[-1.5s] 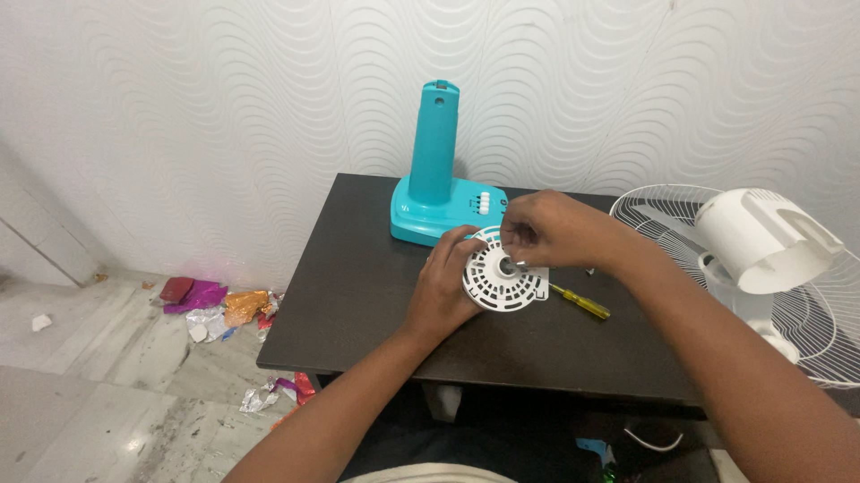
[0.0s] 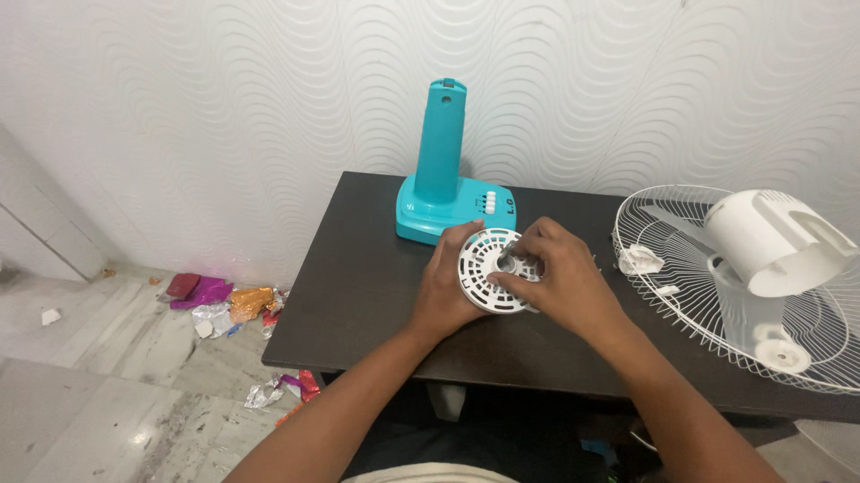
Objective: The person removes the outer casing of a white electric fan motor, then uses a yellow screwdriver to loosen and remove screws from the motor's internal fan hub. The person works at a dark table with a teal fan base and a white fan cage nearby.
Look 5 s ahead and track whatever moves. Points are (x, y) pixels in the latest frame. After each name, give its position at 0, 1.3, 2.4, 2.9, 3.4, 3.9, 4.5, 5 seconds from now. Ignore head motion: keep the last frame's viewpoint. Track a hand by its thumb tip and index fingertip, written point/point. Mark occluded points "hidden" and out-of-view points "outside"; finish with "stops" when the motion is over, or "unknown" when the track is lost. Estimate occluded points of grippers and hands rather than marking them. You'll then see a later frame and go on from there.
left hand: (515, 300)/(478, 222) (517, 307)/(501, 252) (521, 311)/(488, 232) (521, 312)/(495, 235) (520, 306)/(500, 251) stops
right hand: (491, 282)/(513, 253) (504, 292)/(509, 262) (505, 291)/(513, 262) (506, 294)/(515, 265) (507, 294)/(517, 264) (506, 294)/(519, 263) (505, 293)/(509, 255) (560, 270)/(547, 253)

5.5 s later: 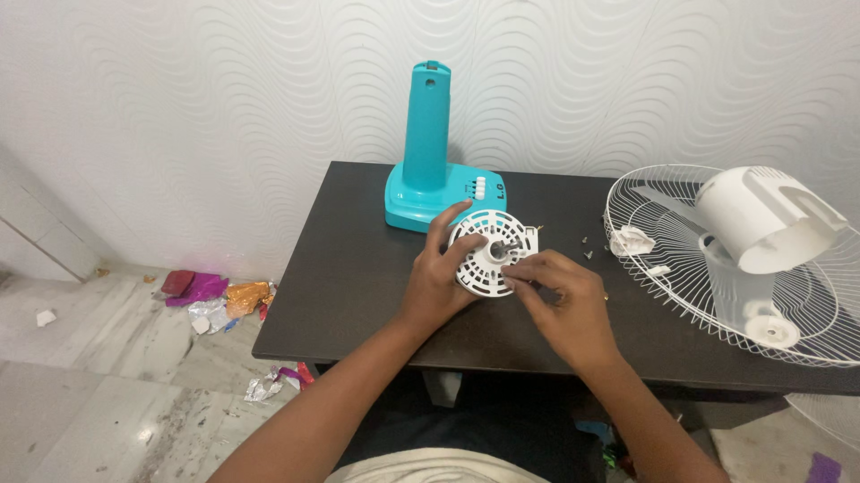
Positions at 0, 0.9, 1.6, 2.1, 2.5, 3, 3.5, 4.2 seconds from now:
fan motor with round white slotted cover: (490, 254) (491, 253) (479, 248) (474, 240) stops
yellow screwdriver: (593, 295) (593, 295) (593, 295) (563, 284) (576, 240) (533, 265) (523, 263) (514, 257)
small metal screw: (503, 272) (495, 277) (483, 268) (479, 258) stops
left hand: (502, 283)/(484, 239) (498, 280)/(484, 241) (494, 272)/(469, 234) (497, 273)/(462, 229) stops
right hand: (511, 285)/(506, 269) (499, 292)/(498, 279) (503, 281)/(500, 259) (571, 292)/(571, 278) (578, 252)/(592, 233) (540, 271)/(541, 250) (527, 274)/(527, 251) (514, 265)/(513, 244)

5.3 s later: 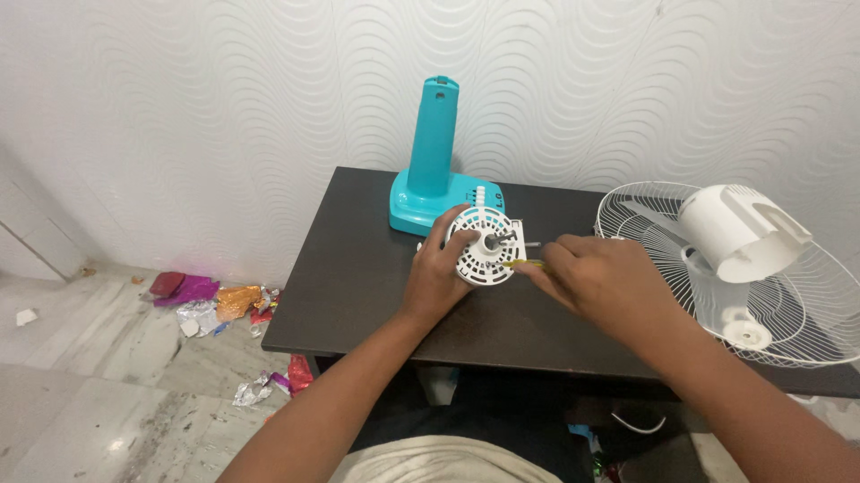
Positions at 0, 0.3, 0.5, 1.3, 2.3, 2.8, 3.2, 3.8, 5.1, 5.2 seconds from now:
yellow screwdriver: (523, 264) (518, 266) (518, 267) (515, 267) (512, 265) (510, 264) (507, 261) (502, 258) hidden hidden
left hand: (492, 270)/(476, 235) (492, 269)/(476, 233) (492, 273)/(479, 235) (494, 270)/(479, 235) (493, 269)/(473, 233) (494, 271)/(476, 235) (493, 269)/(475, 234) (492, 265)/(470, 230) (497, 268)/(468, 200) (497, 269)/(470, 201)
right hand: (529, 275)/(559, 268) (529, 283)/(537, 261) (524, 277)/(549, 269) (531, 278)/(544, 266) (536, 276)/(525, 257) (518, 275)/(533, 262) (520, 272)/(525, 254) (528, 263)/(517, 246) (530, 263)/(529, 260) (531, 265)/(532, 263)

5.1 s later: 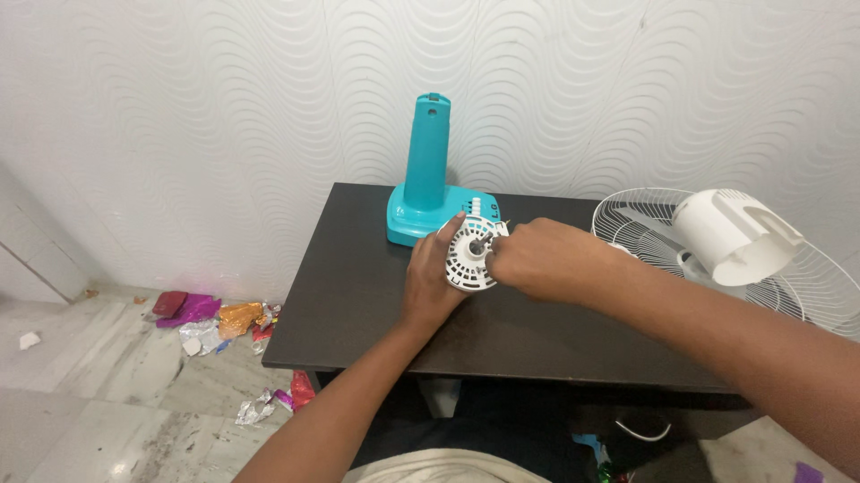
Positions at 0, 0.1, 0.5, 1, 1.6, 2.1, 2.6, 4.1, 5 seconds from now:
fan motor with round white slotted cover: (474, 254) (475, 253) (477, 254) (475, 254) (475, 253) (477, 257) (476, 255) (473, 266) (476, 272)
yellow screwdriver: hidden hidden hidden hidden hidden (516, 270) (578, 300) (574, 308) (574, 308)
small metal screw: hidden hidden hidden hidden hidden hidden (477, 273) (472, 286) (474, 292)
small metal screw: hidden hidden hidden hidden hidden hidden (580, 270) (563, 263) (502, 251)
left hand: (492, 277)/(460, 211) (492, 278)/(461, 212) (491, 280)/(465, 213) (490, 280)/(462, 213) (492, 279)/(461, 213) (491, 280)/(461, 214) (496, 281)/(450, 213) (485, 287)/(451, 211) (477, 283)/(461, 230)
right hand: (523, 271)/(522, 268) (524, 273)/(525, 271) (510, 272)/(493, 260) (497, 270)/(502, 264) (521, 267)/(523, 263) (517, 277)/(525, 270) (563, 310)/(564, 295) (566, 264)/(562, 256) (503, 249)/(504, 240)

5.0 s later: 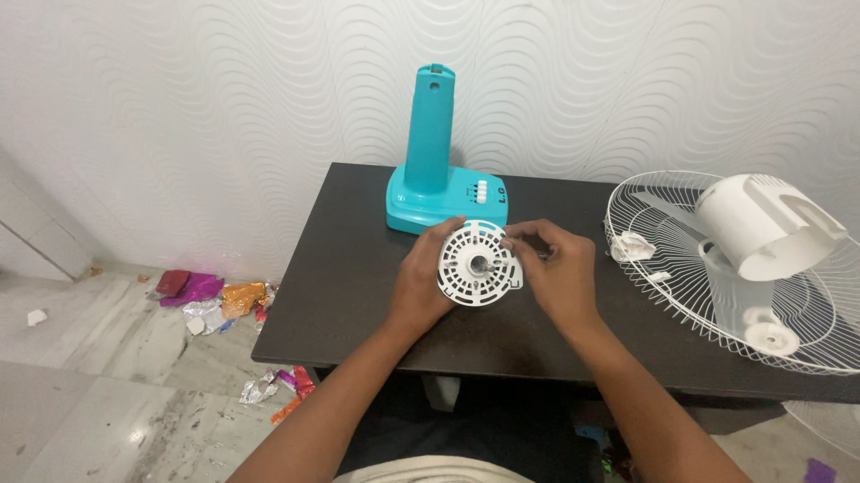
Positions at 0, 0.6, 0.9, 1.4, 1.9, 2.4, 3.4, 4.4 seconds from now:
small metal screw: (505, 241) (486, 252) (494, 251) (510, 240) (499, 216) (503, 216) (509, 220) (490, 250)
left hand: (478, 275)/(461, 219) (487, 319)/(479, 228) (483, 323)/(485, 232) (490, 317)/(486, 228) (497, 301)/(429, 197) (497, 303)/(436, 199) (491, 300)/(469, 220) (490, 304)/(467, 218)
right hand: (507, 239)/(508, 229) (493, 251)/(499, 241) (496, 253)/(502, 246) (513, 239)/(517, 235) (498, 214)/(505, 212) (504, 213)/(511, 212) (509, 219)/(518, 218) (499, 253)/(493, 243)

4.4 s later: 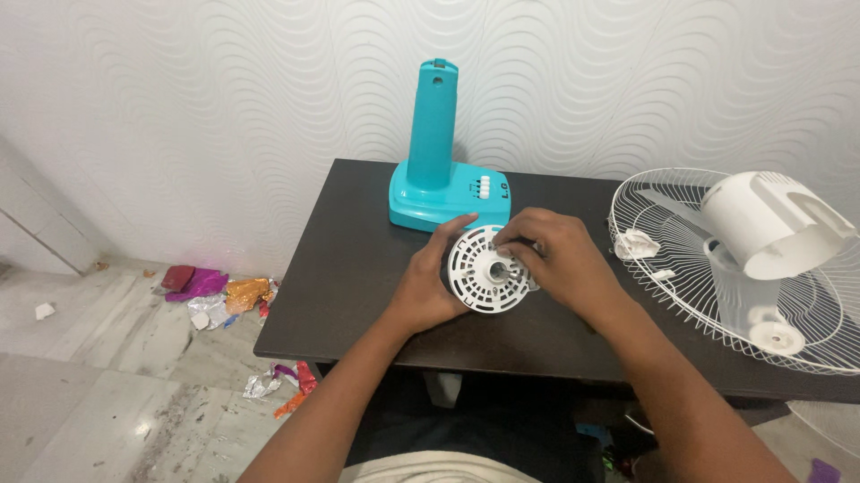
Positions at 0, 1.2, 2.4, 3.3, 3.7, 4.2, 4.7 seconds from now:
fan motor with round white slotted cover: (489, 270) (486, 265) (479, 253) stops
left hand: (494, 301)/(472, 214) (491, 296)/(470, 212) (484, 283)/(456, 205) (486, 285)/(460, 214) stops
right hand: (504, 250)/(498, 240) (493, 254)/(486, 242) (496, 241)/(479, 229) (491, 237)/(485, 228) (498, 235)/(485, 230) (491, 235)/(485, 231) (486, 236)/(481, 226)

